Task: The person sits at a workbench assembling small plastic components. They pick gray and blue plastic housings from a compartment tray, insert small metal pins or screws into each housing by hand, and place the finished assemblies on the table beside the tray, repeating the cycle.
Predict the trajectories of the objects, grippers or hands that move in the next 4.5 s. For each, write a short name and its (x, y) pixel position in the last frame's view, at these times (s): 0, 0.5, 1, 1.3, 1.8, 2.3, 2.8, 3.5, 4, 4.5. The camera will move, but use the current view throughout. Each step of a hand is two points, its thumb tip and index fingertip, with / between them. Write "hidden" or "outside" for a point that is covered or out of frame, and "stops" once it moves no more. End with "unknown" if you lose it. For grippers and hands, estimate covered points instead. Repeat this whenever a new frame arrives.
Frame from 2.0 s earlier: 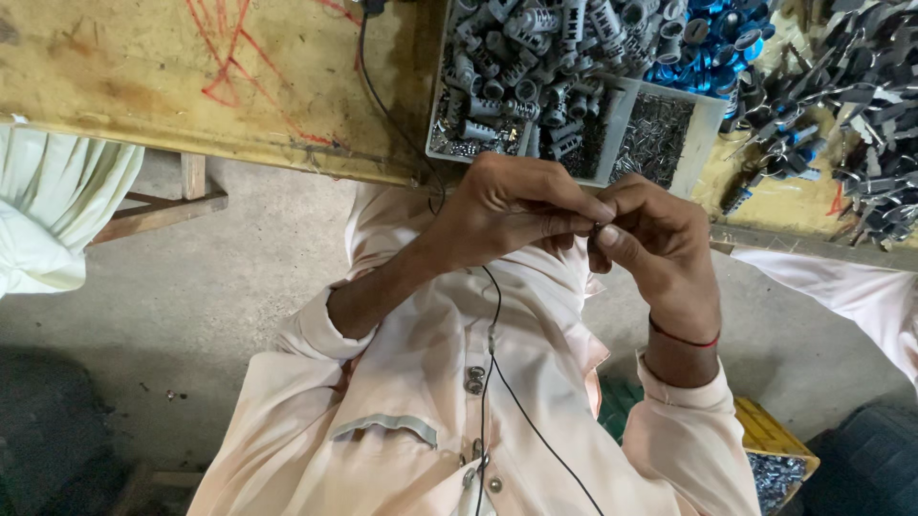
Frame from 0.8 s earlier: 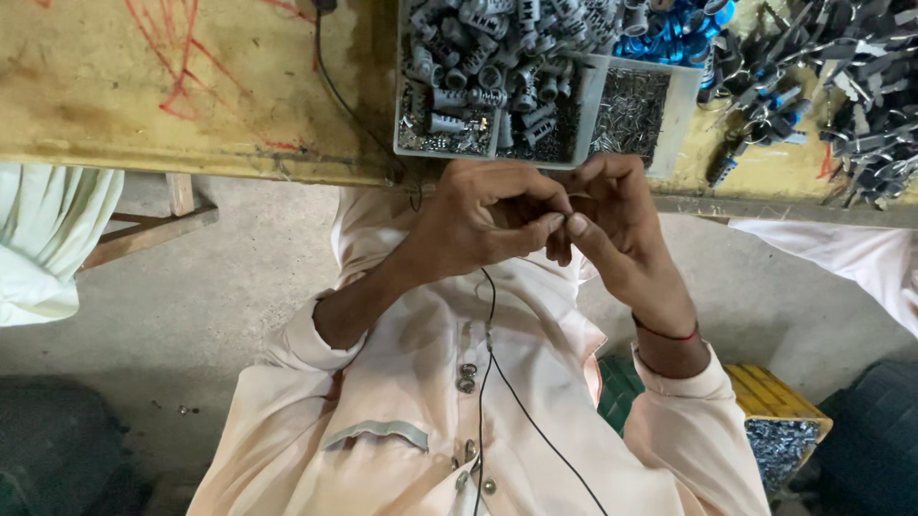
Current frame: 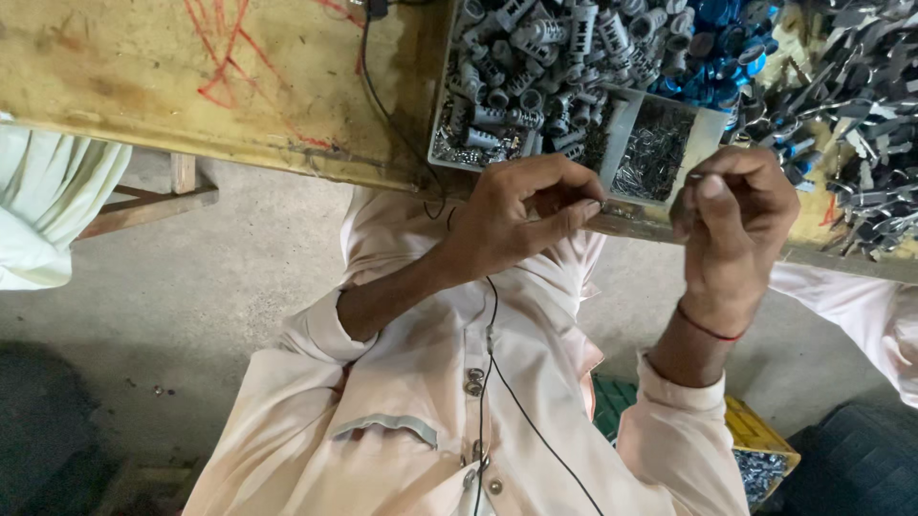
gray slotted housing: hidden hidden hidden hidden hidden (606, 174) (582, 211) (572, 213) (565, 232) (575, 243)
small metal shutter piece: (601, 204) (596, 198) (589, 210) (579, 241) (575, 244) (576, 218) (567, 212) hidden hidden hidden
left hand: (592, 208)/(595, 197) (581, 200)/(592, 195) (577, 214)/(585, 203) (564, 245)/(573, 236) (562, 249)/(567, 240) (563, 219)/(567, 210) (562, 212)/(554, 210) (561, 221)/(560, 209) (561, 242)/(566, 223) (571, 253)/(573, 237)
right hand: (705, 179)/(705, 175) (599, 206)/(612, 209) (594, 209)/(609, 201) (582, 247)/(602, 229) (586, 151)/(594, 148) (608, 178)/(614, 155) (601, 200)/(592, 186) (590, 224)/(583, 202) (734, 87)/(734, 75) (748, 28)/(746, 19)

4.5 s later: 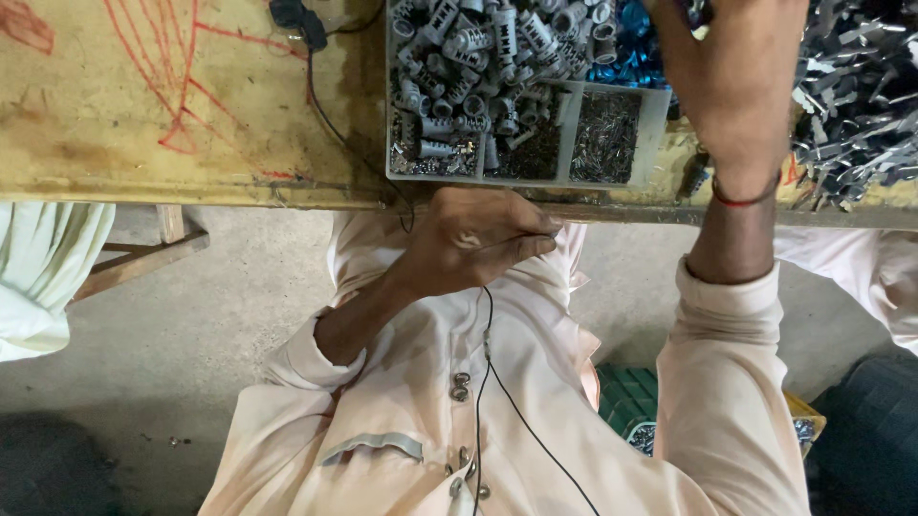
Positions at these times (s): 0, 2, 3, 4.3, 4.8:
gray slotted housing: (548, 236) (539, 203) (533, 197) (499, 185) (501, 182)
blue cap: hidden (551, 206) (544, 199) (511, 189) (514, 184)
left hand: (546, 246)/(545, 231) (537, 215)/(556, 189) (528, 206)/(550, 180) (503, 194)/(514, 173) (506, 191)/(517, 168)
right hand: (677, 9)/(672, 0) outside (664, 4)/(658, 7) unknown

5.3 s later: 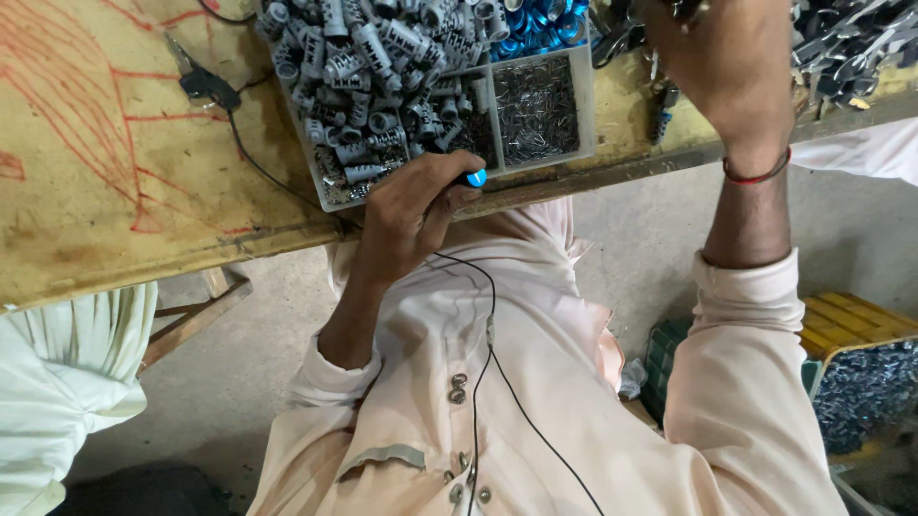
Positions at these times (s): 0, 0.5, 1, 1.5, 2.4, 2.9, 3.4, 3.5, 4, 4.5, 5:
bunch of keys with lock cylinders: (660, 64) (695, 50) (722, 184) (717, 177) (631, 65) stops
gray slotted housing: (462, 178) (463, 179) (591, 176) hidden hidden hidden hidden hidden hidden hidden hidden
blue cap: (476, 178) (478, 178) (609, 176) (609, 203) hidden hidden hidden hidden hidden hidden hidden
left hand: (469, 187)/(472, 161) (473, 187)/(473, 161) (592, 193)/(610, 157) (598, 224)/(617, 189) (403, 189)/(404, 175) (421, 175)/(421, 172) (414, 196)/(410, 169) (413, 191)/(409, 163) (491, 174)/(493, 157) (498, 181)/(496, 168) (505, 183)/(503, 169)
right hand: (653, 19)/(651, 13) (736, 35)/(733, 26) (811, 131)/(795, 115) (655, 196)/(614, 156) (625, 95)/(620, 77) (517, 147)/(520, 131) (510, 146)/(517, 130) (507, 143)/(511, 129) (523, 164)/(511, 163) (520, 174)/(519, 163) (569, 127)/(573, 116)

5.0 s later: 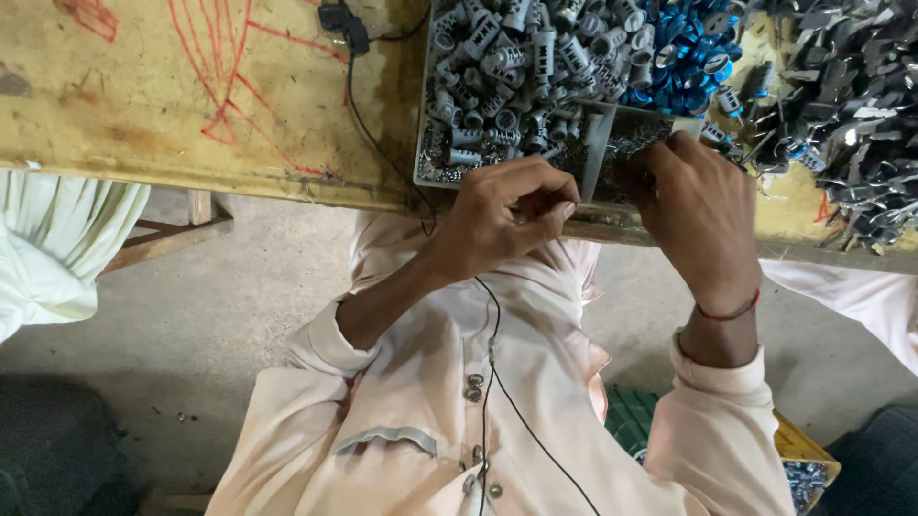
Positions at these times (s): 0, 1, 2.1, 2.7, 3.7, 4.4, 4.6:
gray slotted housing: hidden hidden (574, 221) (557, 230) (554, 238) (563, 221) (564, 224)
blue cap: hidden hidden hidden hidden hidden (607, 216) (594, 235)
small metal shutter piece: (575, 205) (567, 224) (559, 233) (547, 228) hidden hidden hidden
left hand: (567, 212)/(569, 198) (554, 226)/(562, 218) (551, 233)/(555, 230) (542, 230)/(532, 228) (545, 251)/(551, 233) (533, 250)/(556, 233) (547, 253)/(555, 241)
right hand: (633, 181)/(641, 173) (568, 237)/(583, 230) (573, 233)/(581, 206) (567, 224)/(568, 214) (635, 160)/(633, 149) (636, 217)/(620, 191) (607, 234)/(604, 218)

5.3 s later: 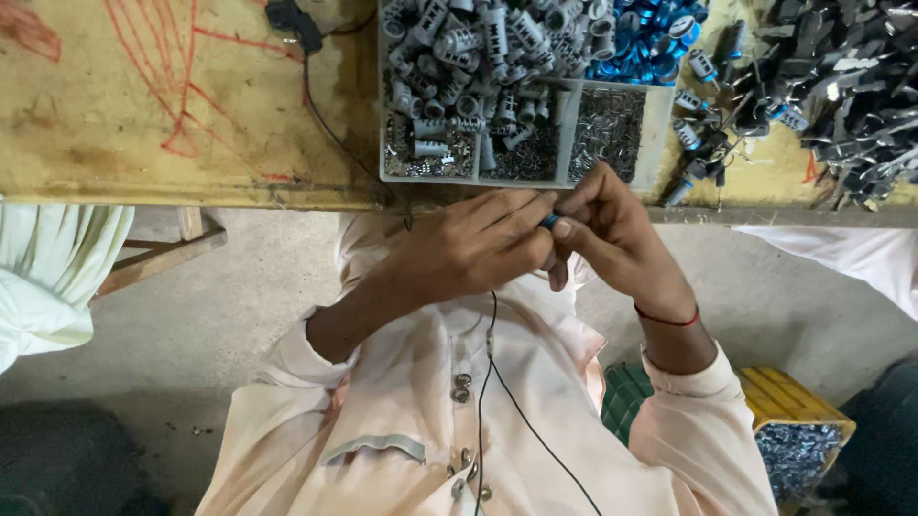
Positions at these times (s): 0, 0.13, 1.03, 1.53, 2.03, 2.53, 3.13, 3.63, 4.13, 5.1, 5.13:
bunch of keys with lock cylinders: (720, 118) (720, 118) (730, 124) (720, 131) (707, 119) (782, 226) (735, 244) (728, 244) (713, 133) stops
gray slotted housing: (542, 222) (541, 225) (535, 243) (548, 243) (557, 244) (607, 244) hidden hidden hidden hidden hidden
blue cap: (551, 221) (550, 224) (548, 246) (562, 246) (572, 244) (623, 243) hidden hidden hidden hidden hidden
left hand: (527, 248)/(536, 228) (532, 254)/(549, 226) (538, 251)/(554, 226) (553, 258)/(569, 230) (568, 258)/(575, 232) (613, 261)/(637, 230) (620, 275)/(662, 246) (643, 265)/(664, 176) (463, 167)/(463, 160) (466, 160)/(467, 153) (467, 162)/(468, 153)
right hand: (564, 221)/(577, 209) (553, 232)/(568, 207) (734, 116)/(743, 113) (715, 149)/(720, 116) (709, 127)/(720, 111) (832, 221)/(827, 200) (694, 285)/(710, 220) (762, 222)/(819, 151) (758, 106)/(752, 92) (563, 159)/(576, 148) (562, 159)/(575, 149)

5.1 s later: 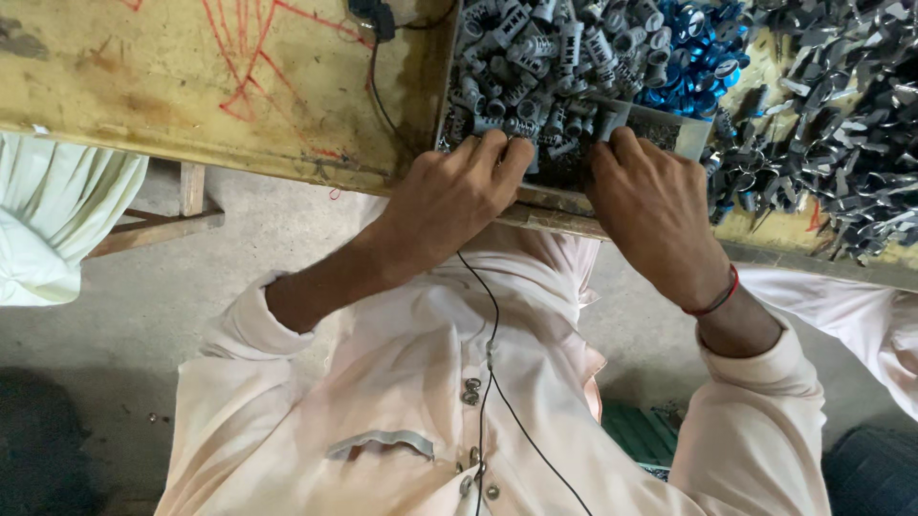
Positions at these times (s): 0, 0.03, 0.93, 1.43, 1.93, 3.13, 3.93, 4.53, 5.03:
gray slotted housing: hidden hidden hidden hidden hidden hidden hidden (581, 137) (575, 219)
small metal shutter piece: hidden hidden (499, 169) (597, 206) (598, 219) (588, 204) (560, 244) (560, 236) (562, 220)
left hand: (498, 166)/(502, 159) (499, 168)/(504, 159) (491, 178)/(496, 163) (580, 210)/(590, 194) (585, 222)/(587, 213) (580, 207)/(581, 196) (555, 243)/(559, 234) (549, 236)/(554, 233) (553, 225)/(551, 220)
right hand: (588, 179)/(601, 171) (587, 179)/(601, 171) (608, 168)/(612, 167) (610, 203)/(596, 204) (606, 214)/(620, 192) (645, 176)/(657, 174) (569, 244)/(577, 237) (575, 143)/(594, 138) (577, 224)/(577, 197)

